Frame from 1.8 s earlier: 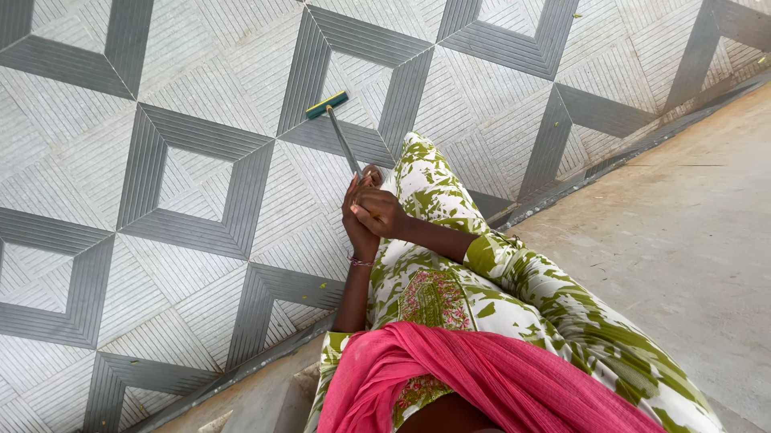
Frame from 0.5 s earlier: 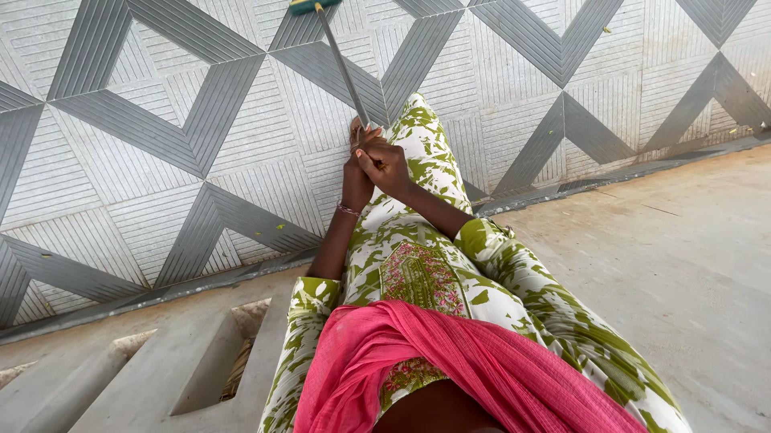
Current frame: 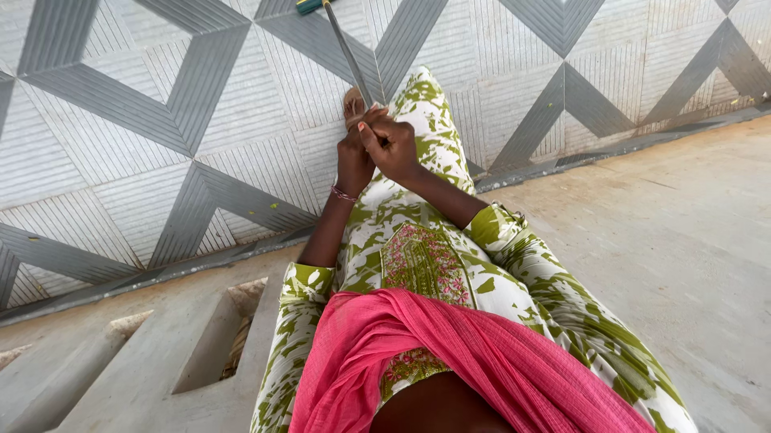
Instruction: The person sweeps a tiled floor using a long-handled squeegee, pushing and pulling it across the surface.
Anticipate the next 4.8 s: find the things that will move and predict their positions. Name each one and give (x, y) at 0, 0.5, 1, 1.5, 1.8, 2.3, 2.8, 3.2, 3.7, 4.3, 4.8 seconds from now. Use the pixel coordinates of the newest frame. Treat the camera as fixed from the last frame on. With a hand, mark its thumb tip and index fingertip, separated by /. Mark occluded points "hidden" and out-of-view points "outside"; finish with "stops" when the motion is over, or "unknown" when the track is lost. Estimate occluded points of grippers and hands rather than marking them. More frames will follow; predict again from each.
long-handled green and yellow squeegee: (348, 57) (369, 84) (368, 58) (380, 75) (369, 46) (374, 54) (384, 57) (372, 74) (351, 72) (359, 111) (366, 108)
left hand: (378, 134)/(384, 116) (383, 162)/(388, 139) (388, 155)/(389, 124) (389, 149)/(394, 123) (388, 129)/(389, 109) (394, 134)/(398, 115) (396, 155)/(400, 121) (399, 144)/(404, 127) (405, 143)/(402, 141) (405, 157)/(398, 150) (398, 149)/(389, 148)
right hand: (362, 127)/(380, 144) (377, 144)/(386, 164) (390, 130)/(389, 154) (392, 122)/(392, 147) (375, 109)/(382, 126) (389, 105)/(391, 123) (388, 117)/(391, 135) (379, 145)/(381, 152) (380, 154)/(389, 165) (374, 175)/(386, 181) (367, 178)/(384, 184)

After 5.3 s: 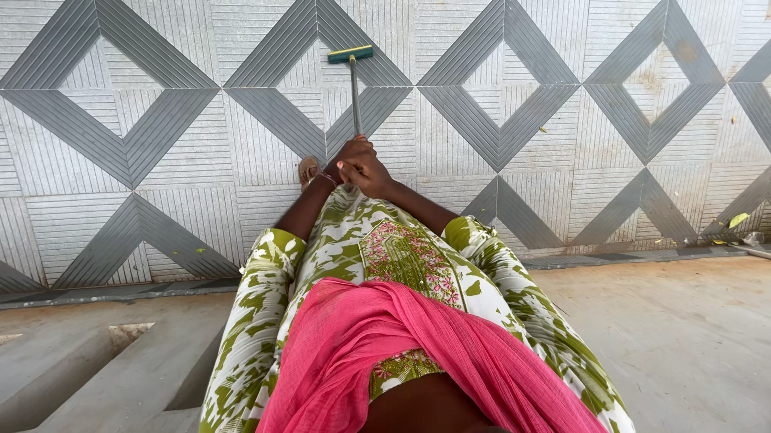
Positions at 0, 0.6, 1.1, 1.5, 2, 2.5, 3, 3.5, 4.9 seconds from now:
long-handled green and yellow squeegee: (355, 102) (350, 105) (359, 99) (366, 88) (391, 98) (407, 91) (386, 85) (372, 87) (345, 92)
left hand: (369, 172)/(368, 161) (385, 167)/(380, 158) (379, 170)/(372, 162) (370, 169)/(374, 159) (386, 164)/(382, 154) (397, 153)/(391, 146) (392, 149)/(392, 142) (387, 152)/(379, 145) (377, 155)/(369, 149)
right hand: (338, 168)/(350, 183) (372, 146)/(369, 171) (361, 145)/(362, 170) (351, 139)/(350, 161) (375, 135)/(365, 154) (387, 131)/(374, 146) (385, 126)/(374, 144) (372, 128)/(369, 150) (352, 155)/(360, 170)

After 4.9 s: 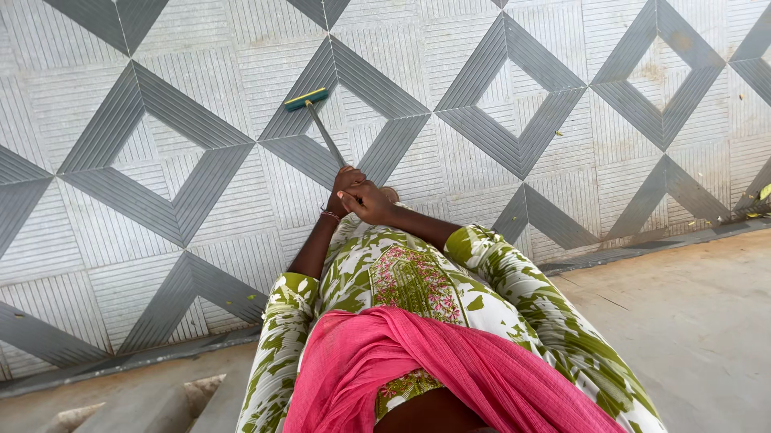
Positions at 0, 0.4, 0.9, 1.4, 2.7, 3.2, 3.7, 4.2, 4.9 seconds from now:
long-handled green and yellow squeegee: (328, 138) (345, 153) (344, 141) (349, 144) (340, 138) (331, 130) (341, 132) stops
left hand: (368, 189)/(360, 185) (373, 202)/(365, 194) (370, 193)/(364, 187) (376, 197)/(374, 191) (381, 207)/(382, 179) (373, 191)/(374, 172) (372, 190)/(371, 171) (377, 195)/(376, 180) (377, 196)/(375, 187)
right hand: (340, 195)/(350, 207) (350, 189)/(356, 208) (347, 185)/(350, 202) (352, 191)/(356, 195) (352, 203)/(346, 198) (346, 201)/(335, 195) (348, 205)/(341, 202) (356, 194)/(353, 193) (354, 193)/(356, 182)

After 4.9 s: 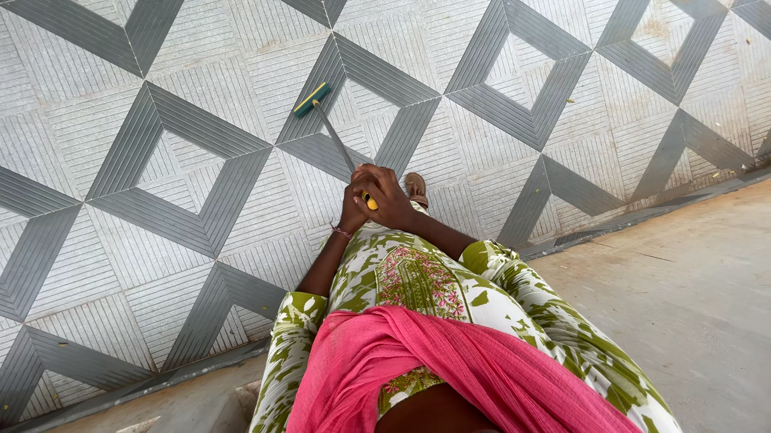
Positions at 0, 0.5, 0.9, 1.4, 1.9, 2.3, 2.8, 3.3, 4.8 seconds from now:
left hand: (382, 197)/(378, 189) (381, 196)/(379, 188) (378, 193)/(376, 185) (369, 192)/(372, 178) (365, 190)/(366, 178) (368, 197)/(372, 177) (366, 192)/(363, 160) (358, 191)/(358, 168) (363, 185)/(358, 168)

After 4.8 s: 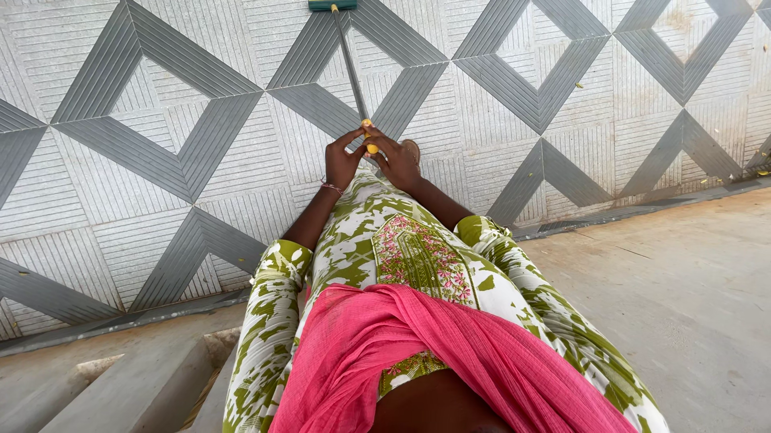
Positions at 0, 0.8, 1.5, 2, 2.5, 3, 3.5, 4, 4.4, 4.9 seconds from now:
long-handled green and yellow squeegee: (353, 78) (358, 89) (356, 92) (368, 74) (368, 74) (368, 74) (368, 74) (368, 74) (368, 74) (388, 29)
left hand: (366, 146)/(363, 127) (373, 149)/(374, 127) (385, 149)/(382, 124) (336, 102)/(307, 87) (186, 228)/(142, 215) (258, 277)/(249, 263) (256, 297)/(253, 293) (325, 279)/(316, 251) (335, 273)/(318, 236) (360, 267)/(343, 237)
right hand: (369, 156)/(366, 144) (373, 154)/(375, 136) (379, 149)/(385, 132) (418, 65)/(416, 58) (412, 181)/(423, 174) (434, 289)/(434, 284) (412, 338)/(411, 329) (357, 272)/(372, 253) (387, 197)/(391, 184) (483, 82)/(497, 44)

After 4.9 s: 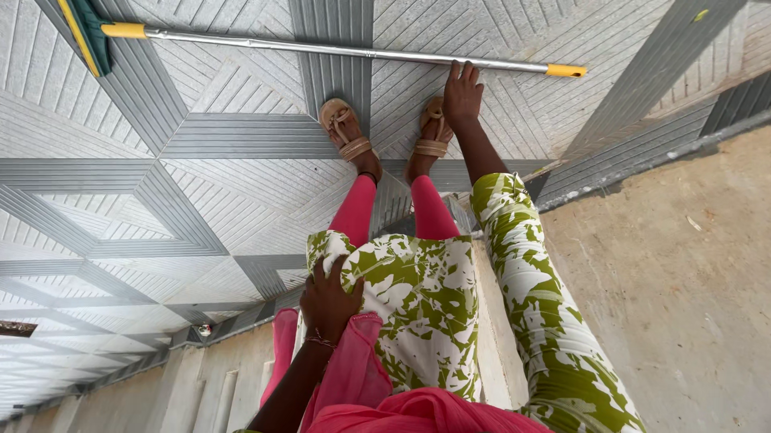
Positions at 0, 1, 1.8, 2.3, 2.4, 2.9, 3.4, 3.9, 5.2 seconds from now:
long-handled green and yellow squeegee: (331, 51) (301, 167) (281, 137) (275, 121) (280, 114) (269, 143) (262, 178) (230, 148) (246, 133)
left hand: (362, 281)/(342, 255) (340, 281)/(327, 266) (378, 165)/(379, 137) (381, 150)/(374, 132) (374, 149)/(370, 131) (356, 194)/(355, 175) (360, 224)/(361, 206) (351, 230)/(347, 210) (340, 241)/(335, 222)
right hand: (453, 97)/(457, 62) (422, 239)/(419, 221) (382, 174)/(374, 157) (375, 196)/(367, 178) (366, 184)/(360, 166) (362, 222)/(355, 208) (355, 221)/(354, 215) (344, 228)/(342, 215) (348, 249)/(337, 241)

